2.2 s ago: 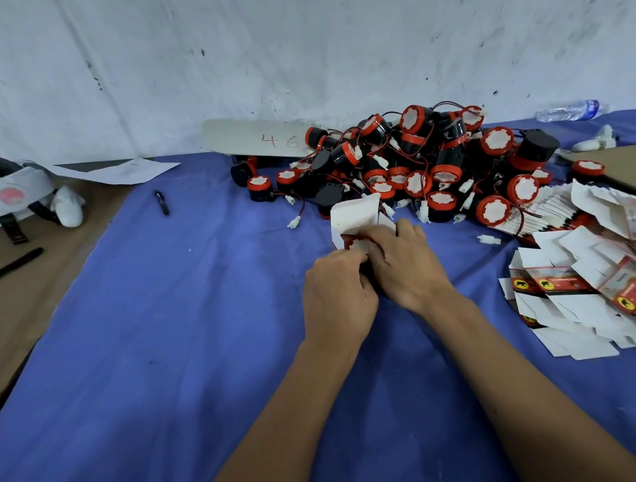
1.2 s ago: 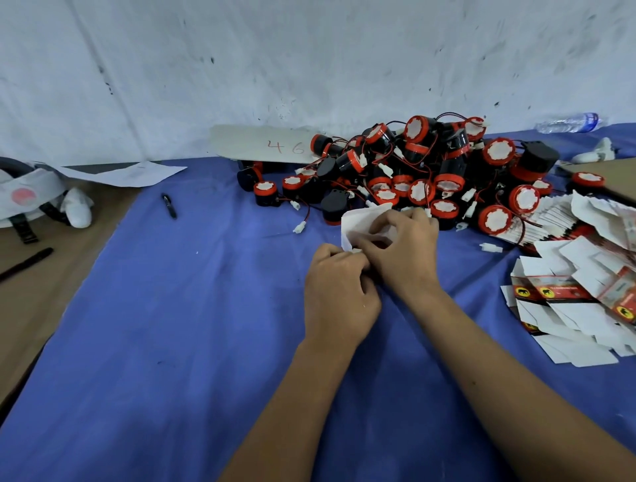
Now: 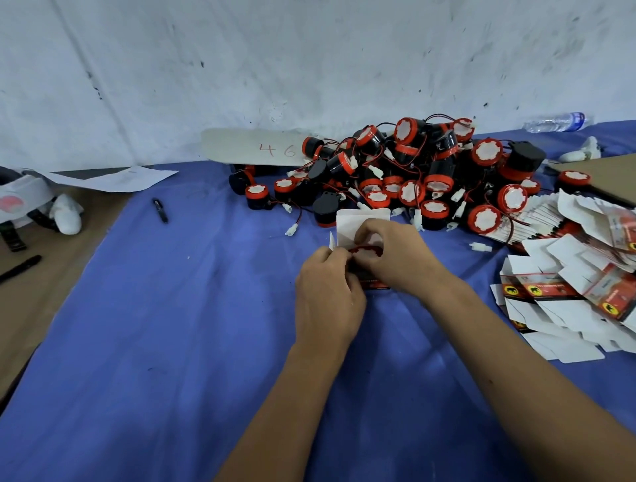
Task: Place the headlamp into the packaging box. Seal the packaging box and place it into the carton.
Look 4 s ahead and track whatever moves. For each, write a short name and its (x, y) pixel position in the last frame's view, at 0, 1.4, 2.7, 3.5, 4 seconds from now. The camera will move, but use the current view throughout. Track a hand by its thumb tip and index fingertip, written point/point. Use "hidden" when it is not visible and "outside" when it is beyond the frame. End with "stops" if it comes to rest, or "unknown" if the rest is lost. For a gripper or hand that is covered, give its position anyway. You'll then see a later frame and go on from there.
red and white packaging box: (362, 248) (361, 247) (360, 274) (361, 278) (359, 280)
red and black headlamp: (362, 255) (363, 254) (356, 271) (355, 274) hidden
left hand: (342, 268)/(351, 262) (350, 283)/(346, 259) (341, 243)/(350, 245) (332, 254)/(347, 251) (346, 269)/(350, 255)
right hand: (356, 252)/(359, 244) (360, 245)/(385, 256) (376, 264)/(381, 213) (365, 256)/(374, 241) (363, 257)/(365, 245)

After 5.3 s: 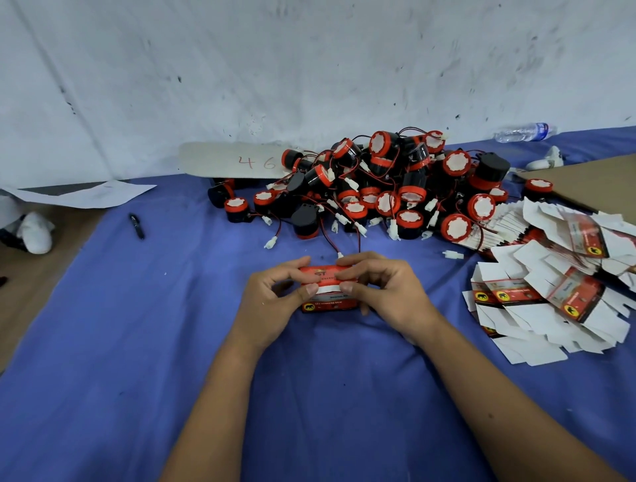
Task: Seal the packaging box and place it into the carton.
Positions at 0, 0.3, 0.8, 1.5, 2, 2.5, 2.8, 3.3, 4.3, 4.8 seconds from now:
red and white packaging box: (329, 288) (327, 290) (326, 287) (326, 288) (326, 276) (335, 277) (337, 276) (328, 275) (314, 272) (336, 269)
left hand: (314, 288)/(319, 278) (309, 286)/(315, 278) (305, 283)/(316, 277) (340, 299)/(330, 264) (318, 266)/(303, 243) (346, 296)/(331, 245) (353, 293)/(324, 237) (351, 291)/(316, 235) (332, 283)/(302, 239) (356, 291)/(336, 248)
right hand: (342, 287)/(340, 279) (347, 284)/(343, 279) (347, 279)/(342, 274) (344, 290)/(345, 289) (343, 271)/(327, 251) (341, 266)/(334, 244) (341, 265)/(337, 245) (345, 274)/(331, 258) (324, 281)/(321, 268) (350, 273)/(345, 255)

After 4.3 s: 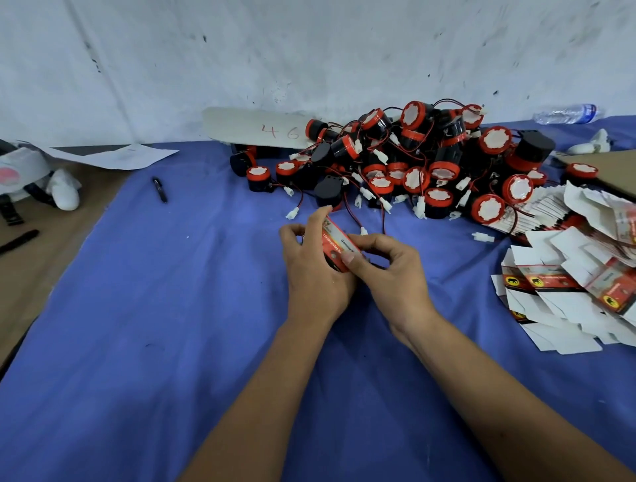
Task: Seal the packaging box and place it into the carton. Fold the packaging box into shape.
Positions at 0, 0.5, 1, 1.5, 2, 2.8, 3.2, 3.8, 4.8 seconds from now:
red and white packaging box: (337, 244) (361, 242) outside outside outside hidden hidden hidden hidden
red and white packaging box: (612, 284) (612, 284) (612, 284) (612, 284) (618, 271) (377, 225) (379, 215) (335, 233) (340, 220)
left hand: (357, 255)/(328, 208) (382, 264)/(365, 218) outside outside (615, 320)/(569, 279) (364, 237)/(350, 201) (359, 245)/(338, 219) (322, 241)/(330, 218) (327, 237)/(303, 200)
right hand: (349, 253)/(346, 239) (378, 246)/(372, 227) outside unknown

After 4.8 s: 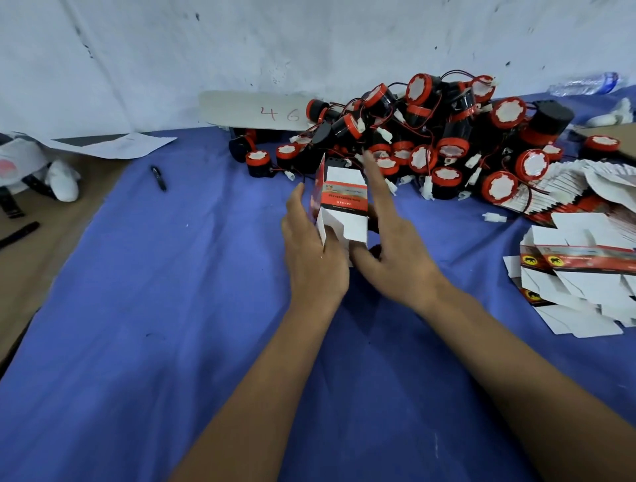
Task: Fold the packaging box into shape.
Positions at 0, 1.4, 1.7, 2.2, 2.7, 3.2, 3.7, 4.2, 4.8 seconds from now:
red and white packaging box: (342, 202) (351, 221) (357, 219) (340, 218) (348, 227) (365, 225) (355, 227) (361, 212) (347, 230)
left hand: (327, 219)/(302, 181) (321, 246)/(338, 198) (353, 230)/(345, 186) (338, 215)/(339, 190) (363, 239)/(348, 195) (344, 211)/(347, 179) (339, 211)/(342, 195) (338, 208)/(336, 190) (350, 210)/(339, 190)
right hand: (354, 243)/(361, 164) (358, 240)/(365, 189) (369, 232)/(369, 194) (375, 222)/(360, 195) (358, 229)/(360, 200) (367, 216)/(370, 196) (363, 235)/(366, 189) (361, 228)/(376, 174) (342, 254)/(359, 176)

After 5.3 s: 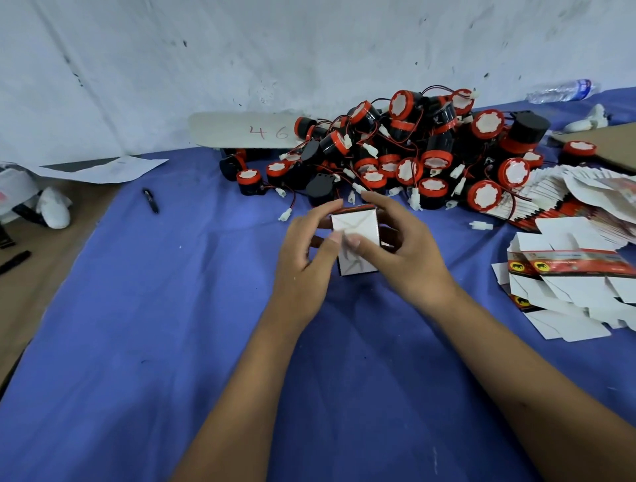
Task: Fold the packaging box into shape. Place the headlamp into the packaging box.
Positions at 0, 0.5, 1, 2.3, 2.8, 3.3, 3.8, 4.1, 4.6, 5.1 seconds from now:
red and white packaging box: (355, 241) (352, 246) (354, 245) (347, 246) (348, 251) (340, 247) (339, 258) (342, 256) (347, 246) (350, 245)
red and black headlamp: (483, 195) (483, 195) (483, 195) (479, 189) (455, 178) (426, 184) (341, 237) (346, 238) (344, 249) (347, 247)
left hand: (333, 234)/(337, 203) (351, 268)/(345, 207) (361, 265)/(347, 207) (333, 241)/(327, 232) (328, 242)/(327, 228) (312, 246)/(318, 230) (326, 249)/(329, 243) (317, 233)/(320, 249) (340, 239)/(331, 233) (346, 239)/(328, 232)
right hand: (349, 235)/(361, 195) (356, 236)/(346, 215) (356, 237)/(355, 208) (458, 212)/(468, 186) (442, 187)/(461, 158) (423, 185)/(424, 166) (333, 259)/(338, 215) (344, 262)/(348, 216) (379, 223)/(365, 212) (388, 223)/(379, 230)

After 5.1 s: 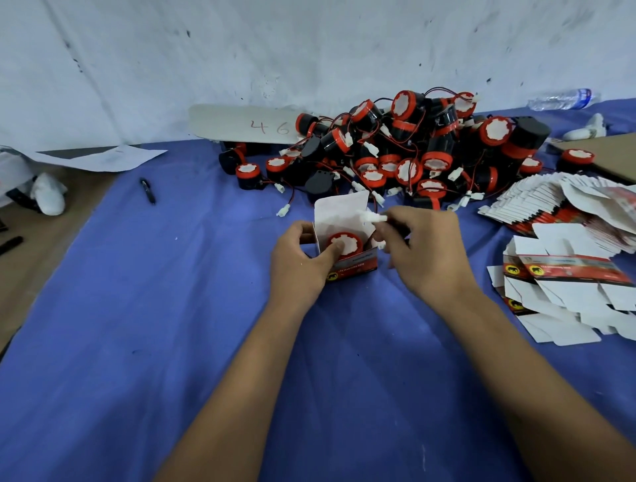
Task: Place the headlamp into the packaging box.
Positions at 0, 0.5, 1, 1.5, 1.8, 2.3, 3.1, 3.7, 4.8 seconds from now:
red and white packaging box: (347, 242) (351, 243) (350, 243) (354, 243) (354, 242) (354, 235) (359, 241) (367, 244) (360, 244)
red and black headlamp: (344, 244) (348, 248) (351, 249) (354, 246) (355, 246) (357, 247) (360, 248) stops
left hand: (343, 237)/(326, 228) (332, 248)/(338, 240) (339, 244)/(339, 233) (347, 240)/(335, 230) (347, 239)/(333, 228) (352, 241)/(342, 231) (351, 247)/(342, 232) stops
right hand: (386, 222)/(377, 228) (408, 225)/(395, 229) (363, 241)/(372, 234) (383, 219)/(378, 218) (380, 225)/(371, 219) (364, 229)/(356, 234) (369, 231)/(359, 228) (422, 213)/(392, 203) (365, 220)/(359, 215)

